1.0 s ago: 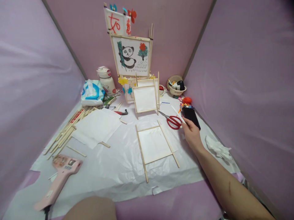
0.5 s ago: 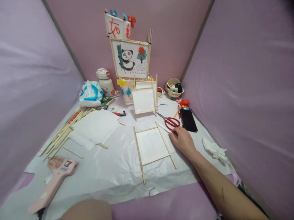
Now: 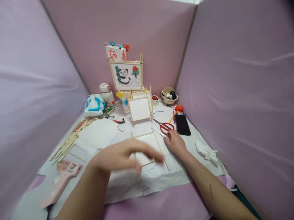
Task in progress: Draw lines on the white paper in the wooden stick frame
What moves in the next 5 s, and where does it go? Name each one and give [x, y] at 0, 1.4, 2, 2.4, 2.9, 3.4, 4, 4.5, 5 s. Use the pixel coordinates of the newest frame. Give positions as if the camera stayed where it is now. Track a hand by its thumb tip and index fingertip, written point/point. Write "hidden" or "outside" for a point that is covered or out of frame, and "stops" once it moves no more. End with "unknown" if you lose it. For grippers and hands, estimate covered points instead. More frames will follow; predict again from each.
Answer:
white marker pen: [160, 133] [166, 130] [172, 129] [173, 131] [170, 136] [174, 140] [150, 146] [148, 148] [147, 150]
left hand: [145, 152]/[149, 145] [134, 152]/[132, 146] [134, 152]/[132, 147] [134, 151]/[132, 145] [133, 149]/[131, 143] [132, 150]/[130, 145] stops
right hand: [166, 137]/[167, 136] [170, 135]/[167, 131] [169, 138]/[167, 128] [168, 135]/[168, 133] [167, 136]/[165, 134] [167, 137]/[165, 135] [146, 146]/[144, 147] [145, 147]/[143, 149] [144, 149]/[142, 151]

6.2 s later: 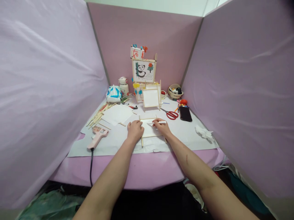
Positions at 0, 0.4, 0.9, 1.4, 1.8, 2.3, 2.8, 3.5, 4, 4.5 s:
white marker pen: [157, 123] [161, 121] [161, 121] [161, 121] [161, 121] [161, 122] [160, 122] [161, 122] [165, 116] [168, 115]
right hand: [155, 122]/[153, 124] [159, 120]/[156, 121] [159, 120]/[157, 122] [159, 120]/[156, 122] [159, 120]/[157, 122] [159, 121]/[157, 122] [158, 121]/[156, 123] [159, 121]/[157, 123] [164, 115]/[162, 116] [165, 115]/[163, 116]

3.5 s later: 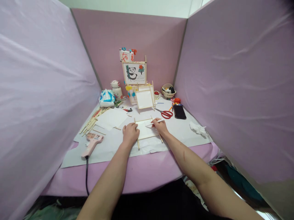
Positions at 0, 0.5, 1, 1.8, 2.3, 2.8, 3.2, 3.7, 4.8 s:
white marker pen: [155, 123] [159, 116] [162, 115] [162, 117] stops
left hand: [140, 128]/[138, 125] [139, 126]/[137, 123] [175, 150]/[171, 135] [172, 147]/[168, 135] [172, 146]/[168, 134] stops
right hand: [153, 122]/[151, 124] [158, 116]/[156, 117] [159, 115]/[157, 116] [159, 117]/[157, 119] [157, 118]/[156, 119] [158, 118]/[156, 119] [158, 118]/[156, 120] [157, 118]/[156, 120] [159, 118]/[159, 120]

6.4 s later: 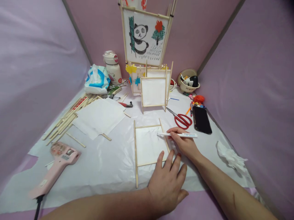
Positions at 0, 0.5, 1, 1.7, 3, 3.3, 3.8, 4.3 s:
right hand: [171, 132]/[167, 133] [169, 131]/[166, 131] [170, 131]/[167, 132] [166, 129]/[166, 131] [165, 131]/[165, 134] [164, 133]/[165, 137] stops

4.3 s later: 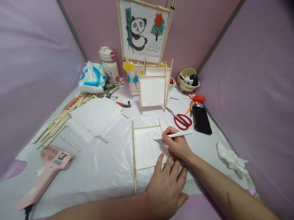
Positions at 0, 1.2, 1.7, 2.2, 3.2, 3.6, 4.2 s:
white marker pen: [173, 135] [177, 127] [168, 129] [175, 123] [190, 142] [205, 133] [219, 129]
left hand: [192, 195]/[187, 167] [193, 198]/[188, 170] [191, 196]/[187, 168] [193, 198]/[188, 169] outside outside outside
right hand: [163, 136]/[164, 139] [166, 126]/[165, 126] [156, 126]/[154, 127] [167, 117]/[164, 115] [184, 136]/[181, 132] [194, 135]/[198, 124] [207, 135]/[215, 119]

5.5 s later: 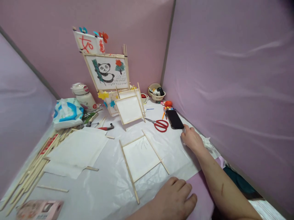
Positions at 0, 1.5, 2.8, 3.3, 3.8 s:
white marker pen: [184, 132] [153, 125] [150, 129] stops
right hand: [184, 132]/[184, 125] [153, 125]/[150, 119] [152, 126]/[149, 125] stops

